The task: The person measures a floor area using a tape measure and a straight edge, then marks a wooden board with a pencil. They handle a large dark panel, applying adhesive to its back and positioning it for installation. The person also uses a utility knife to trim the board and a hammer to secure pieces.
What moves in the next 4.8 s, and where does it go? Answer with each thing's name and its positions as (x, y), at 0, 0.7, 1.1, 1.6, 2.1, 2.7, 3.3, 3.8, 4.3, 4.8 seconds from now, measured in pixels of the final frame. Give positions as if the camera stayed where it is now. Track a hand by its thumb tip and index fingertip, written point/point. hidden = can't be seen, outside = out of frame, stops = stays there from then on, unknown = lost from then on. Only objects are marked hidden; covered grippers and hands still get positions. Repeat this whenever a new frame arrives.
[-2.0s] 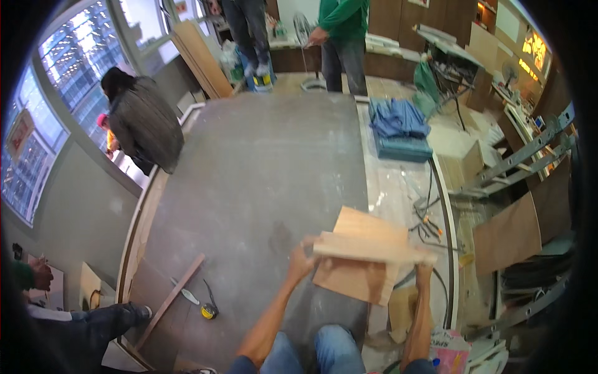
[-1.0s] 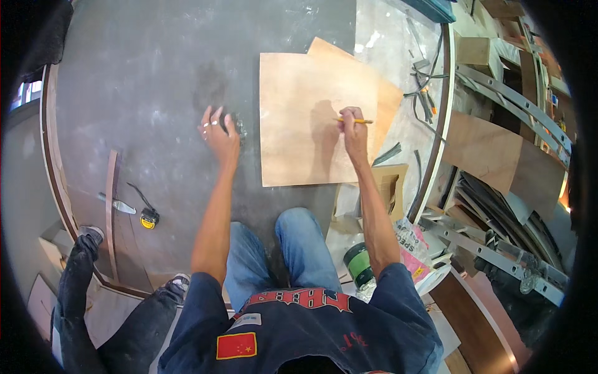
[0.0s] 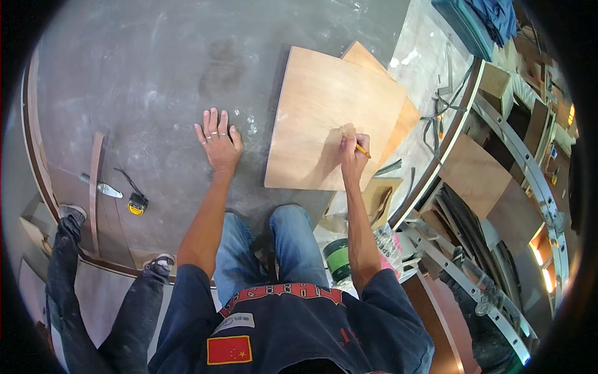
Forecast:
square plywood board: (332, 120) (332, 120) (332, 123) (333, 115) (350, 123) (346, 131) stops
yellow pencil: (361, 149) (368, 147) (393, 158) hidden hidden (358, 143) (353, 148) (360, 147) (363, 150) (368, 149)
left hand: (231, 128)/(224, 112) (231, 128)/(224, 112) (231, 128)/(223, 112) (287, 136)/(281, 128) (240, 156)/(229, 140) (198, 219)/(181, 213) (203, 221)/(180, 215) stops
right hand: (352, 133)/(349, 138) (363, 133)/(359, 137) (387, 149)/(383, 145) (380, 148)/(380, 145) (393, 168)/(386, 159) (353, 139)/(352, 138) (350, 143)/(349, 144) (354, 142)/(353, 142) (359, 142)/(358, 144) (363, 143)/(361, 143)

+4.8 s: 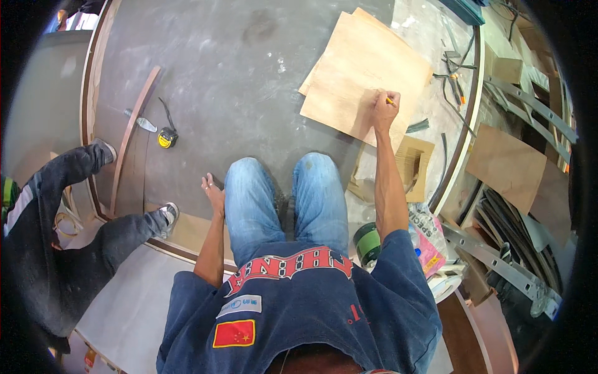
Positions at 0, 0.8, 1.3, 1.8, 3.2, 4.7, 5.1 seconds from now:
yellow pencil: (390, 100) (394, 116) hidden hidden hidden hidden hidden
yellow and black tape measure: (167, 137) (167, 137) (167, 137) (167, 137) (403, 154) (403, 159) (394, 166)
left hand: (229, 183)/(208, 173) (233, 181)/(211, 170) (224, 182)/(220, 176) (189, 158)/(179, 152) (299, 104)/(298, 105) stops
right hand: (383, 93)/(382, 95) (386, 108)/(388, 103) unknown

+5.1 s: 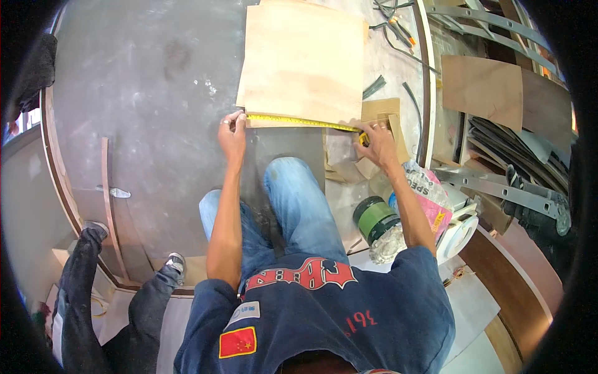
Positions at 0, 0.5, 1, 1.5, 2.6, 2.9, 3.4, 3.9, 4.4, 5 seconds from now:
yellow pencil: hidden hidden hidden (302, 101) (302, 99) (304, 97) (273, 125) outside (285, 6) hidden
yellow and black tape measure: (363, 138) (272, 148) (245, 162) (246, 163) (247, 164) (250, 162) (265, 145) (268, 153) stops
left hand: (242, 117)/(243, 115) (272, 145)/(268, 130) (242, 160)/(237, 147) (244, 159)/(240, 147) (244, 160)/(240, 146) (245, 161)/(240, 146) (265, 150)/(248, 126) (269, 161)/(261, 132) (270, 163)/(266, 136) (271, 165)/(267, 137)
right hand: (357, 145)/(359, 123) (280, 168)/(280, 128) unknown

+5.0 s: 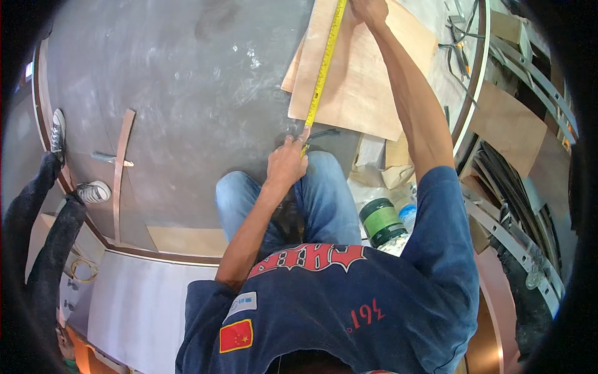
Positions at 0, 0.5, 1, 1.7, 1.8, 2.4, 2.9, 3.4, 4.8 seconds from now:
yellow pencil: hidden hidden hidden (362, 97) (357, 99) (355, 100) (360, 103) (361, 104) (392, 367)
yellow and black tape measure: (303, 150) (301, 149) (300, 149) (264, 150) (261, 152) (262, 152) (263, 152) (260, 150) hidden
left hand: (304, 159)/(305, 127) (302, 156)/(303, 126) (302, 157)/(302, 125) (269, 155)/(249, 122) (266, 157)/(246, 126) (267, 155)/(248, 126) (267, 155)/(249, 126) (266, 153)/(248, 127) (274, 146)/(264, 120)
right hand: outside outside outside (354, 90)/(351, 91) (351, 95)/(350, 95) (349, 95)/(349, 97) (353, 96)/(353, 98) (353, 94)/(354, 100) (333, 360)/(328, 327)

